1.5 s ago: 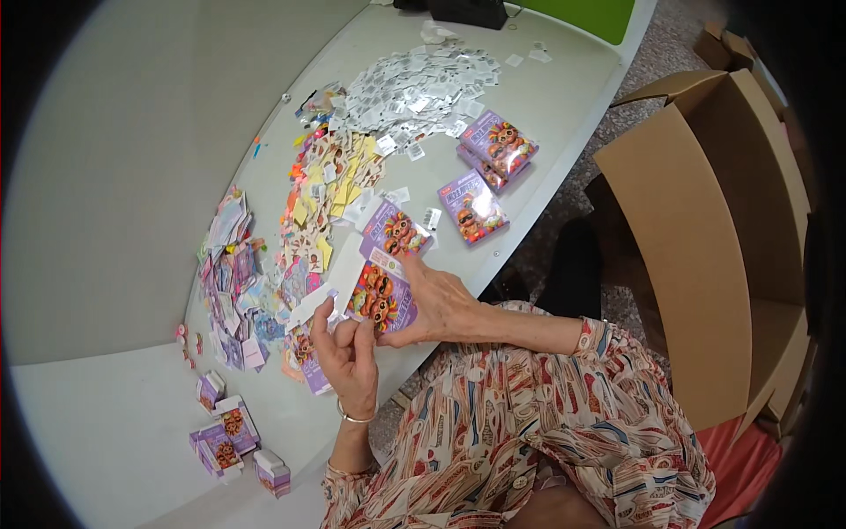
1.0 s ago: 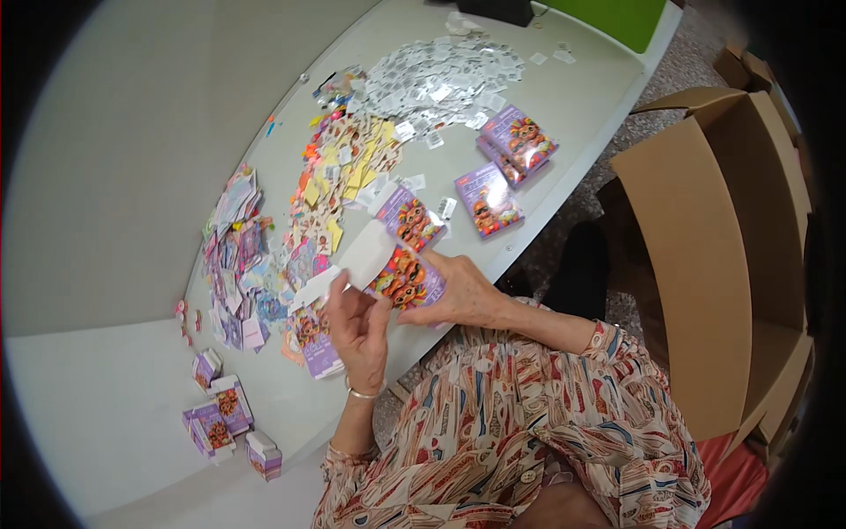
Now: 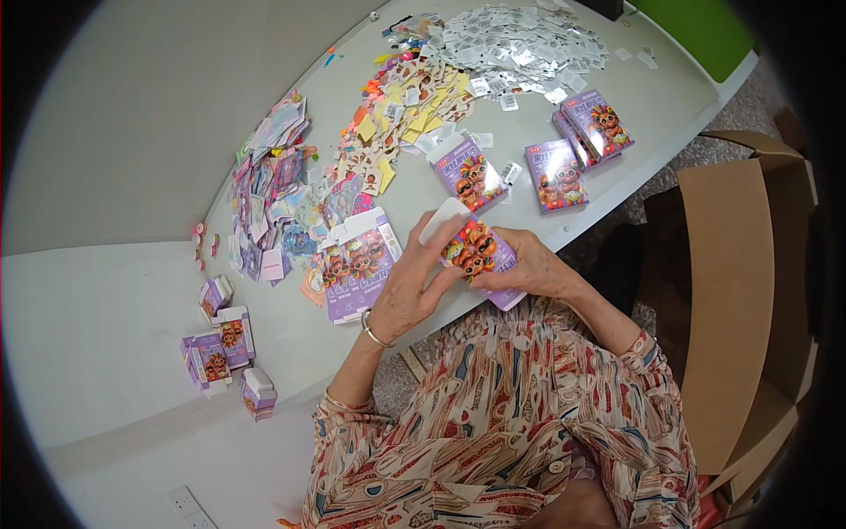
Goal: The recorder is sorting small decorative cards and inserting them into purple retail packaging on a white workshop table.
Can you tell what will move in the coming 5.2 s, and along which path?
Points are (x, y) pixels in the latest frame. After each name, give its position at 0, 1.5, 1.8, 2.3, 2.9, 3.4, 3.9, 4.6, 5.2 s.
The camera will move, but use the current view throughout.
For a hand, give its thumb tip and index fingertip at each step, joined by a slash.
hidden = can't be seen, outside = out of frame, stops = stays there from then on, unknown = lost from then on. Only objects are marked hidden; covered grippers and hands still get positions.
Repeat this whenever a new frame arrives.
purple cartoon retail box: (481, 257) (495, 244) (485, 236) (477, 235) (482, 231) (475, 237) (472, 242) (467, 266) (478, 229)
purple cartoon retail box: (469, 176) (469, 176) (469, 176) (469, 176) (469, 176) (469, 176) (469, 176) (424, 173) (437, 176)
small cartoon sticker: hidden hidden hidden (360, 172) (442, 189) hidden hidden hidden hidden
small silver sachet: (512, 173) (512, 173) (512, 173) (512, 173) (512, 173) (512, 173) (504, 182) (495, 193) (459, 193)
left hand: (458, 265)/(457, 212) (445, 239)/(456, 224) (391, 195)/(379, 184) (363, 176)/(358, 170) (435, 195)/(441, 181) (478, 155)/(477, 145) (495, 160)/(487, 149) (488, 201)/(493, 185) (452, 200)/(447, 193)
right hand: (476, 285)/(479, 258) (489, 296)/(487, 198) (486, 268)/(495, 206) (481, 265)/(487, 206) (480, 263)/(498, 202) (477, 264)/(496, 211) (475, 270)/(494, 215) (474, 291)/(486, 238) (471, 259)/(496, 207)

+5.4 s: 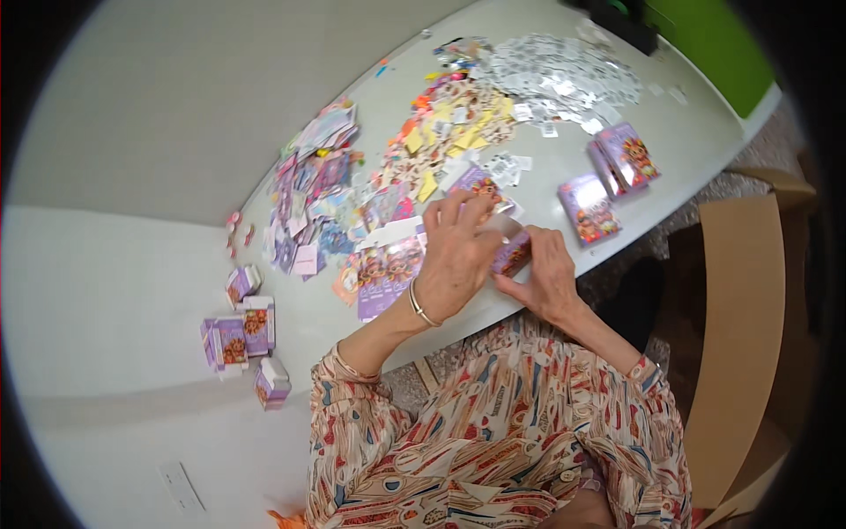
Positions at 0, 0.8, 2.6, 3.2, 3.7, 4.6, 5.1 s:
purple cartoon retail box: (512, 251) (510, 240) (506, 240) (506, 240) (504, 241) (501, 236) (499, 236)
small orange trinket: hidden hidden hidden hidden (398, 136) (481, 193) hidden
left hand: (492, 244)/(495, 236) (387, 186)/(374, 173) (411, 179)/(410, 176) (382, 179)/(374, 177) (393, 135)/(389, 129) (471, 192)/(470, 178) (455, 227)/(454, 215)
right hand: (502, 275)/(523, 231) (504, 266)/(526, 215) (503, 263)/(528, 216) (500, 265)/(525, 218) (498, 266)/(523, 220) (496, 260)/(522, 213) (497, 263)/(523, 201)

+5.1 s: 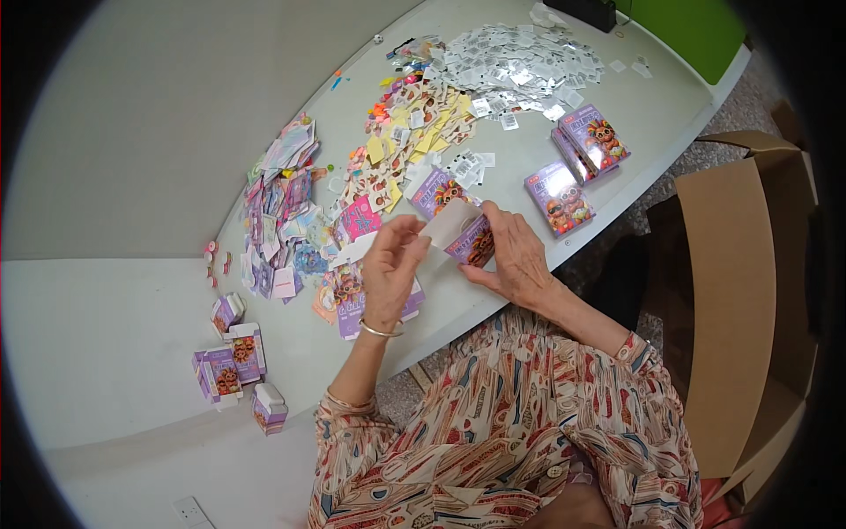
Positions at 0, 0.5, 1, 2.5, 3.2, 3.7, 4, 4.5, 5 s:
purple cartoon retail box: (468, 238) (475, 245) (476, 246) (551, 185) (566, 186) stops
purple cartoon retail box: (439, 193) (439, 193) (439, 193) (451, 207) (494, 239) (502, 263) (509, 274) (504, 279) (512, 281)
left hand: (421, 236)/(419, 223) (460, 253)/(451, 219) (463, 249)/(460, 224) (469, 240)/(441, 182) (468, 270)/(423, 215) (481, 283)/(449, 250) (488, 297)/(453, 270) (486, 296)/(450, 257) (488, 290)/(482, 239)
right hand: (470, 265)/(488, 200) (475, 272)/(476, 211) (472, 270)/(485, 210) (537, 208)/(562, 155) (505, 236)/(496, 214) (483, 291)/(506, 218) (487, 292)/(512, 230) (490, 298)/(506, 235) (502, 302)/(513, 245)

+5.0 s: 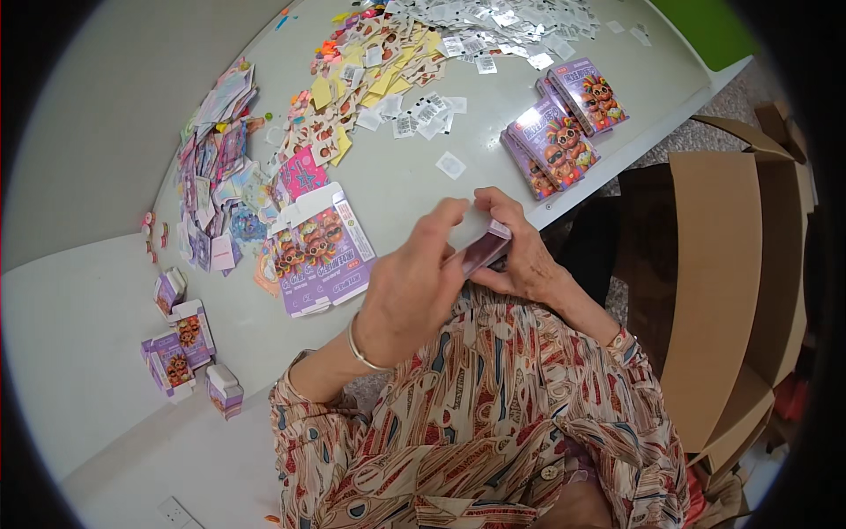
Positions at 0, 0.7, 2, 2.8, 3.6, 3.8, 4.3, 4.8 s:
purple cartoon retail box: (484, 249) (469, 230) (449, 198) (443, 190) (462, 203) (455, 205) (453, 198) (461, 209)
left hand: (458, 262)/(454, 202) (448, 242)/(443, 188) (299, 82)/(304, 78) (379, 188)/(372, 164) (446, 198)/(448, 187) (449, 204)/(448, 173) (436, 194)/(435, 170) (441, 221)/(443, 177)
right hand: (468, 269)/(487, 208) (458, 260)/(471, 193) (453, 223)/(469, 170) (442, 225)/(467, 158) (454, 231)/(475, 167) (449, 232)/(463, 164) (439, 226)/(464, 147) (444, 233)/(466, 156)

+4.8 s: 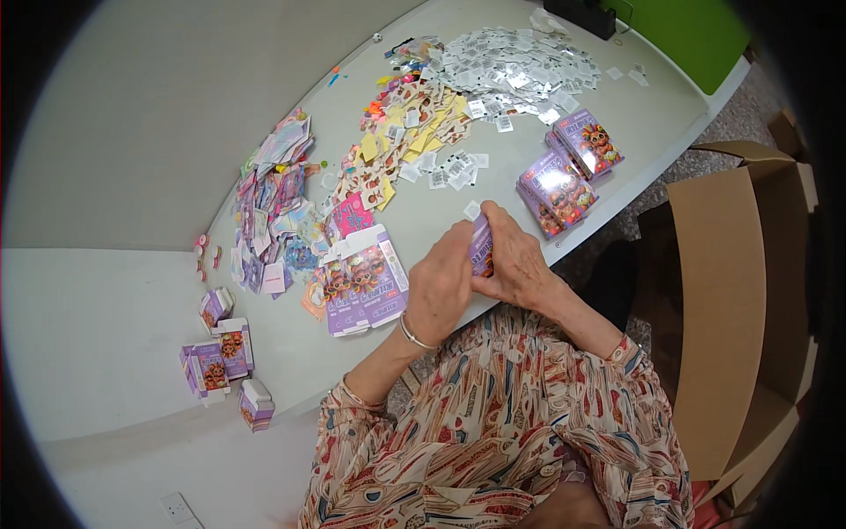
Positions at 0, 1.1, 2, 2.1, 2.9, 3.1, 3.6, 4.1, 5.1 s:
purple cartoon retail box: (481, 246) (487, 247) (485, 255) (485, 255) (485, 263) (485, 263) (489, 259) (487, 252) (491, 260)
left hand: (466, 257)/(467, 220) (461, 252)/(469, 235) (456, 270)/(466, 241) (456, 270)/(466, 241) (457, 271)/(465, 252) (462, 275)/(468, 253) (477, 269)/(478, 249) (473, 257)/(468, 232) (471, 267)/(476, 246)
right hand: (470, 269)/(486, 203) (476, 269)/(494, 205) (474, 276)/(492, 211) (474, 276)/(492, 210) (477, 285)/(490, 219) (479, 286)/(490, 221) (478, 282)/(490, 219) (474, 277)/(498, 209) (483, 283)/(497, 212)

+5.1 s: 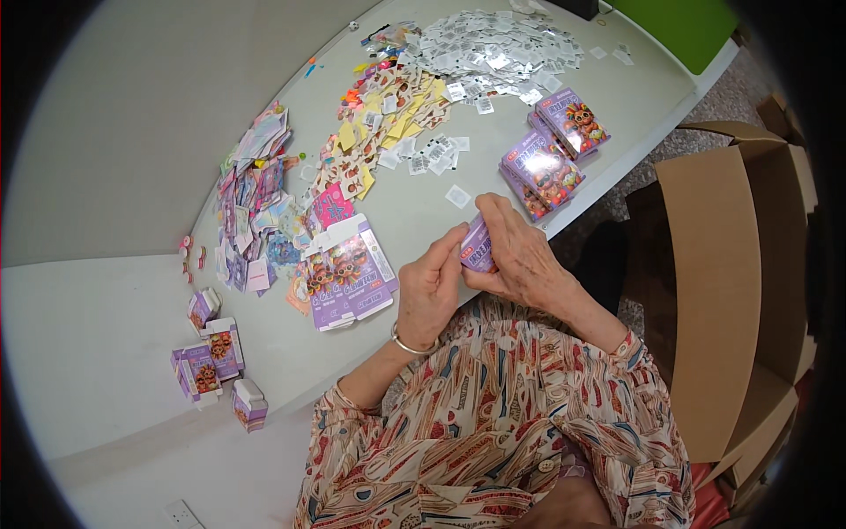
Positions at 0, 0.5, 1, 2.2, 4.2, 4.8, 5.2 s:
purple cartoon retail box: (477, 246) (483, 244) (533, 155) (546, 168) stops
pastel holographic card: hidden hidden hidden hidden (286, 121) (300, 162) (311, 225)
left hand: (456, 254)/(461, 232) (467, 248)/(469, 228) (471, 225)/(459, 190) (397, 50)/(396, 48) (288, 129)/(274, 127) (282, 167)/(275, 161) (366, 268)/(346, 236)
right hand: (469, 269)/(481, 197) (472, 266)/(484, 204) (518, 181)/(540, 117) (448, 287)/(451, 244) (462, 283)/(460, 242) (458, 269)/(454, 230) (454, 270)/(451, 233)

